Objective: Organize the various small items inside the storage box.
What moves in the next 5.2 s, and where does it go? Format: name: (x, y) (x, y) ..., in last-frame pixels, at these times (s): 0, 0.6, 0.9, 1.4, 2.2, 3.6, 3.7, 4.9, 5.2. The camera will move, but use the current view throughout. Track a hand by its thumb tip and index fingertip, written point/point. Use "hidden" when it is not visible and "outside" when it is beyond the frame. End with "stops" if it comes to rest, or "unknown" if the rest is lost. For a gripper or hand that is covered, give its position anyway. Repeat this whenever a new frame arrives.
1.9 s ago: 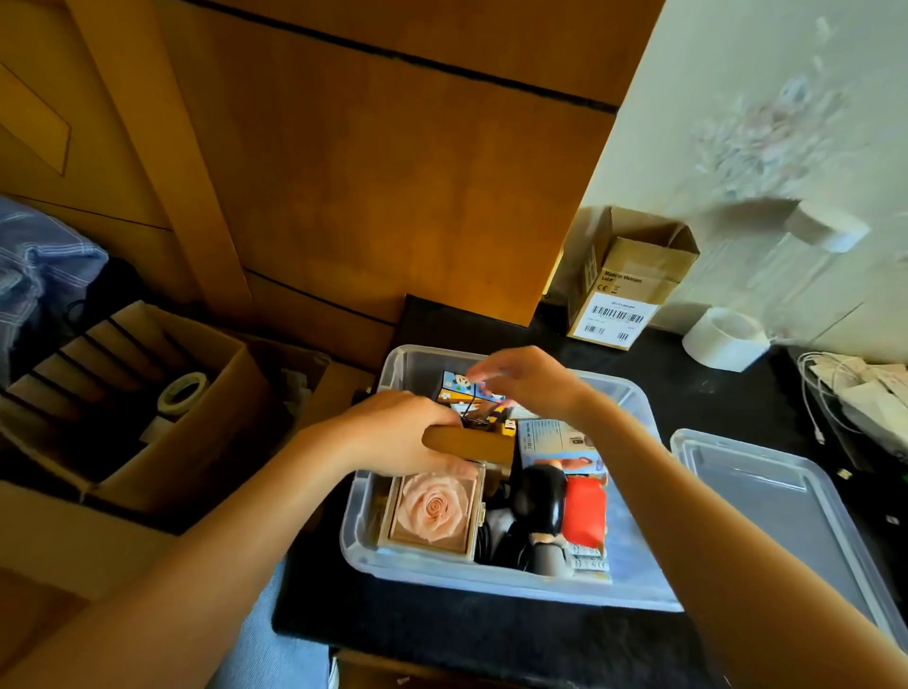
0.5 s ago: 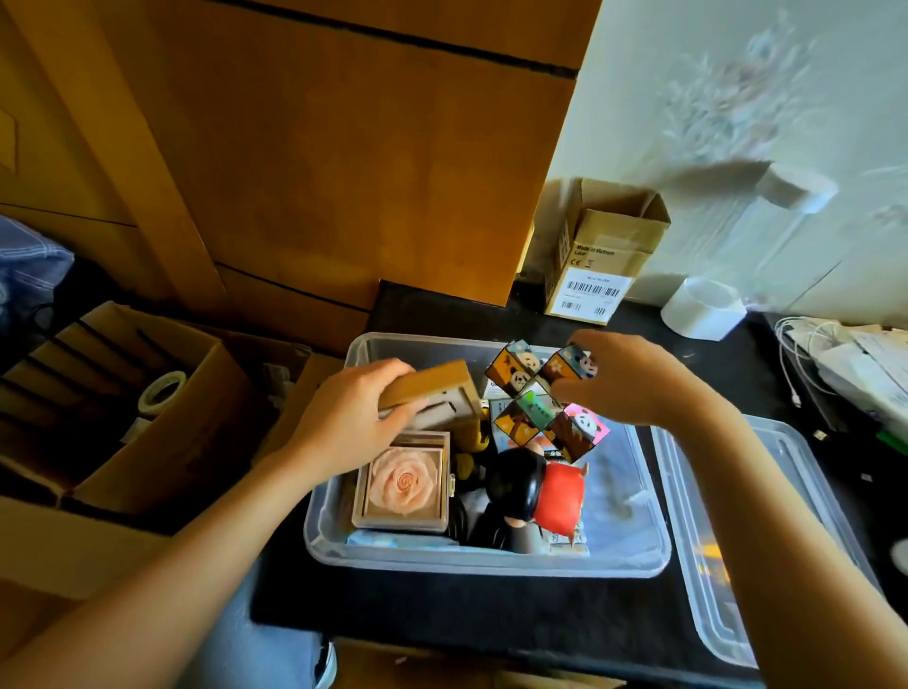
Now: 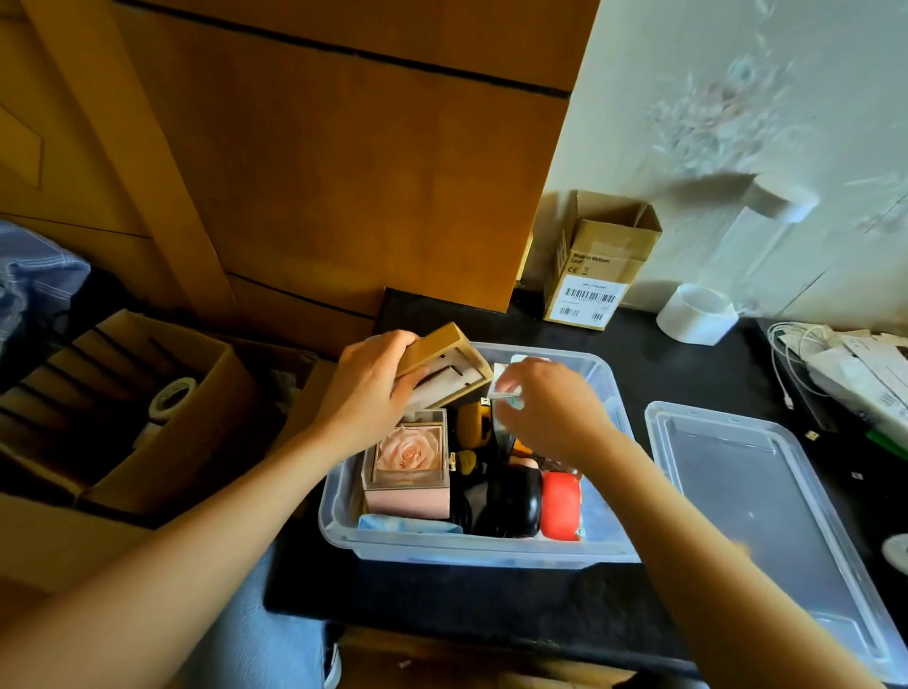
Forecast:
pink rose box with clear lid: (409, 462) (391, 491) (442, 457) (463, 453) (397, 469) (533, 400) (540, 405) (550, 390) (552, 398)
panda picture folding cube: (519, 426) (531, 454) (538, 471) stops
left hand: (420, 368)/(420, 349) (419, 358)/(419, 340) (421, 357)/(419, 341) (418, 359)/(420, 339) stops
right hand: (494, 397)/(493, 378) (393, 443)/(406, 439) (441, 397)/(448, 420) (458, 392)/(464, 400) (413, 403)/(415, 418) (558, 356)/(561, 350) (577, 352)/(589, 328) (525, 370)/(554, 334) (506, 384)/(502, 355)

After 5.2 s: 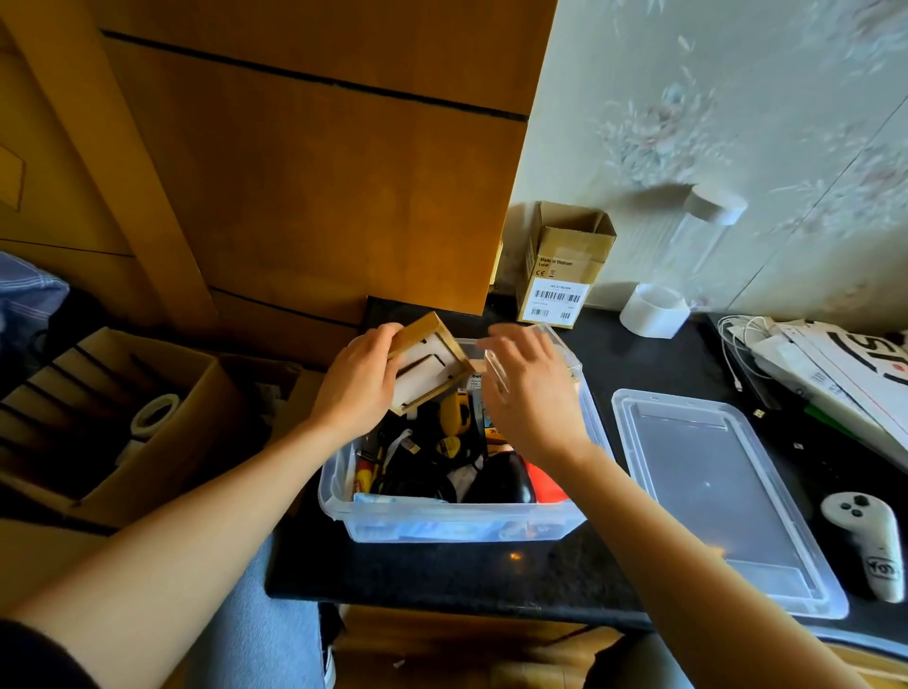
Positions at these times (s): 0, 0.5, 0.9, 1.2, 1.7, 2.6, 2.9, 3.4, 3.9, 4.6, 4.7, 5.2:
small wooden photo frame: (424, 365) (417, 359) (409, 352) (409, 357) (405, 357) (418, 359) (414, 359) (415, 364) (414, 359) stops
yellow and black tape measure: (453, 415) hidden hidden hidden hidden hidden (422, 416) (429, 423) (430, 421) (434, 413) stops
left hand: (400, 353)/(403, 329) (400, 351)/(402, 325) (396, 348)/(397, 324) (399, 357)/(403, 328) (386, 351)/(395, 324) (380, 365)/(407, 335) (379, 362)/(405, 333) (379, 363)/(404, 332) (384, 361)/(404, 328) (390, 356)/(405, 330) stops
right hand: (483, 368)/(478, 343) (409, 438)/(385, 427) (385, 446)/(392, 447) (413, 424)/(404, 437) (447, 423)/(434, 418) (458, 426)/(446, 400) (430, 427)/(430, 408) (455, 442)/(456, 424) (426, 436)/(419, 419) (406, 479)/(391, 461) (403, 464)/(389, 452) (379, 502)/(380, 475)

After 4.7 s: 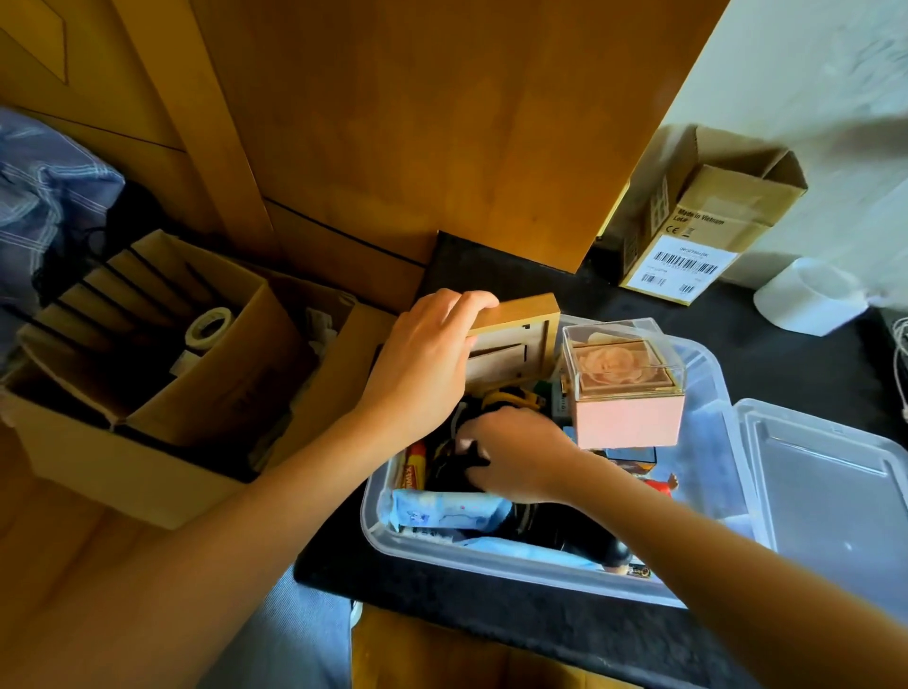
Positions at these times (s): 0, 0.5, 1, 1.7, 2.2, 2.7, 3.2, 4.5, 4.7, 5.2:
small wooden photo frame: (509, 347) (508, 345) (508, 346) (510, 354) (548, 364) (504, 358) stops
pink rose box with clear lid: (623, 384) (623, 384) (623, 384) (623, 384) (623, 384) (629, 407) (575, 453) (473, 537) stops
panda picture folding cube: (630, 459) (630, 459) (630, 459) (630, 459) (630, 459) (630, 459) (630, 459) (620, 415) (609, 402) (540, 374)
light blue tissue packet: (448, 510) (436, 506) (435, 449) (518, 511) stops
left hand: (468, 334)/(492, 300) (470, 339)/(490, 301) (468, 335)/(490, 298) (467, 332)/(491, 296) (544, 369)/(558, 327) (616, 348)/(585, 397) (567, 381)/(549, 384) (620, 438)/(632, 397) (610, 412)/(612, 376) (537, 386)/(553, 342)
right hand: (464, 463)/(448, 441) (433, 519)/(436, 476) (430, 516)/(445, 500) (416, 502)/(437, 515) (629, 434)/(619, 441) (719, 384)/(689, 409) (721, 422)/(699, 435) (635, 411)/(629, 370) (655, 378)/(648, 352) (649, 459)/(638, 428)

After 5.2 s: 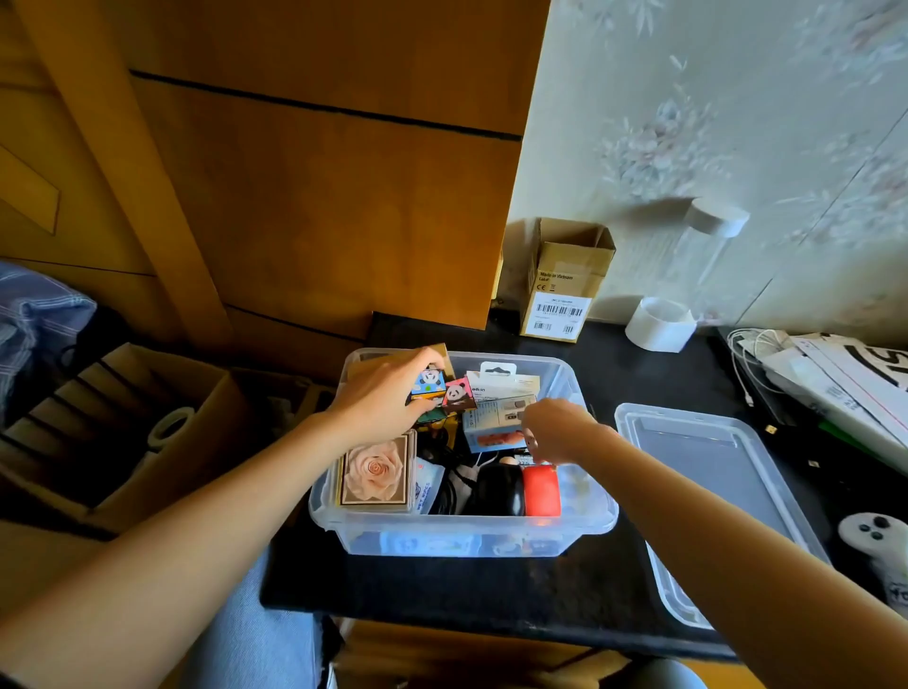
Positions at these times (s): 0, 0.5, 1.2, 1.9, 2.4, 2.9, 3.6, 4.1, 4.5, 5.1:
panda picture folding cube: (440, 391) (394, 421) stops
black-haired figurine in red shirt: (521, 490) (518, 491) (458, 414) (458, 418) (459, 419) (444, 393) (445, 395) (444, 407) stops
light blue Q88 product box: (495, 423) (495, 423) (495, 423) (495, 423) (506, 420) (492, 413) (493, 447) (484, 473) (494, 454) (494, 454)
left hand: (436, 398)/(442, 364) (523, 486)/(513, 462) (471, 417)/(460, 392) (468, 421)/(459, 396) (469, 421)/(460, 397) (449, 384)/(430, 361) (452, 386)/(431, 371) (457, 392)/(439, 379) (455, 393)/(447, 383) (456, 394)/(448, 384)
right hand: (537, 448)/(530, 429) (522, 456)/(528, 424) (539, 481)/(531, 452) (531, 484)/(528, 473) (530, 436)/(528, 394) (488, 380)/(515, 370) (485, 424)/(504, 449) (476, 465)/(516, 492) (523, 445)/(535, 447) (544, 505)/(539, 512)

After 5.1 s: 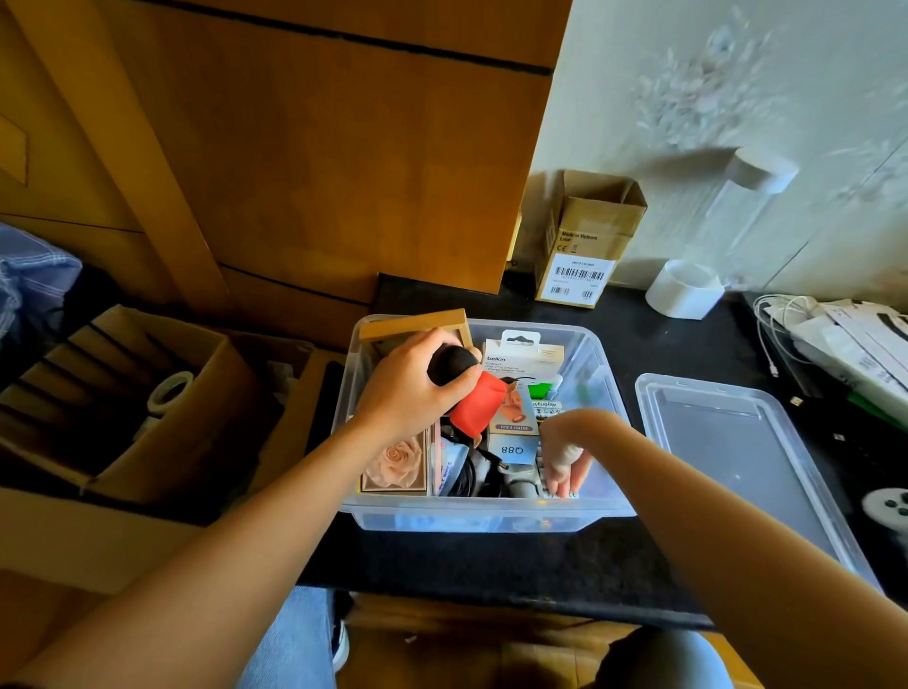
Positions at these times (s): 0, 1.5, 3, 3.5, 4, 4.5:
black-haired figurine in red shirt: (467, 386) (514, 465) (514, 465) (514, 465) (514, 465) (515, 475)
light blue Q88 product box: (514, 423) (518, 398) (531, 389) (527, 389) (524, 394) (519, 412)
left hand: (480, 368)/(468, 356) (531, 395)/(493, 426) (519, 402)/(515, 362) (501, 392)/(508, 361) (486, 379)/(514, 365) (476, 339)/(502, 329)
right hand: (564, 481)/(558, 487) (499, 362)/(542, 352) (553, 444)/(552, 446) (552, 467)/(547, 467) (535, 457)/(523, 443) (548, 457)/(524, 440)

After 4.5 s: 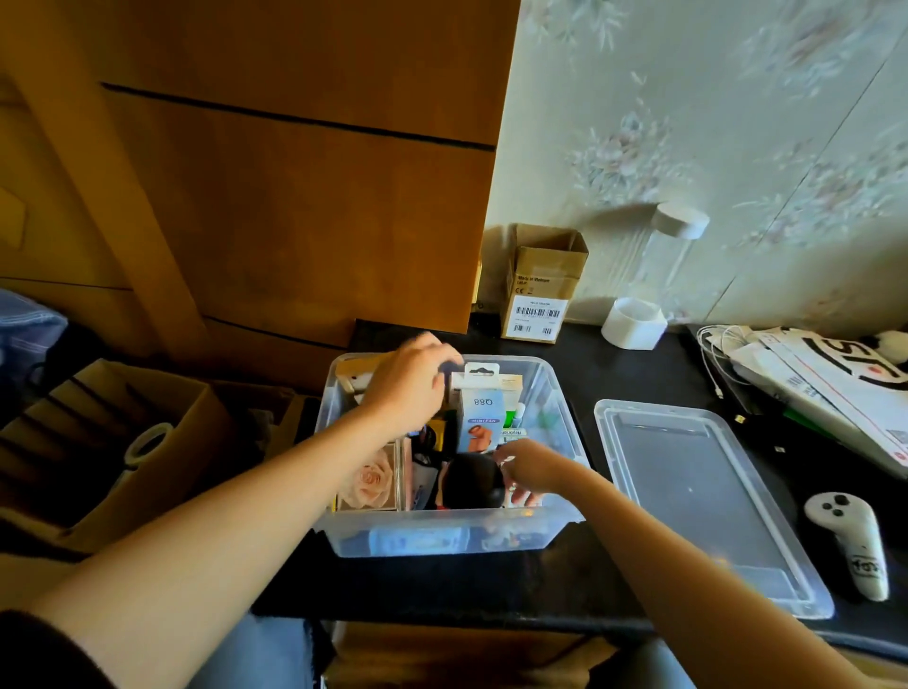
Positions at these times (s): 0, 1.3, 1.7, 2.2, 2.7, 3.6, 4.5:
small wooden photo frame: (369, 375) (422, 390) (412, 380) (388, 303) (396, 310) (524, 418) (509, 437)
black-haired figurine in red shirt: (470, 483) (516, 434) (510, 411) (457, 384) (416, 375) stops
left hand: (438, 369)/(461, 360) (400, 382)/(405, 348) (388, 366)/(393, 351) (351, 309)/(340, 288) (351, 324)/(346, 300) (471, 462)/(461, 451) (428, 513)/(429, 525)
right hand: (510, 476)/(489, 463) (501, 406)/(519, 407) (525, 391)/(511, 386) (474, 364)/(469, 360) (454, 367)/(471, 338) (530, 408)/(536, 397) (515, 423)/(527, 424)

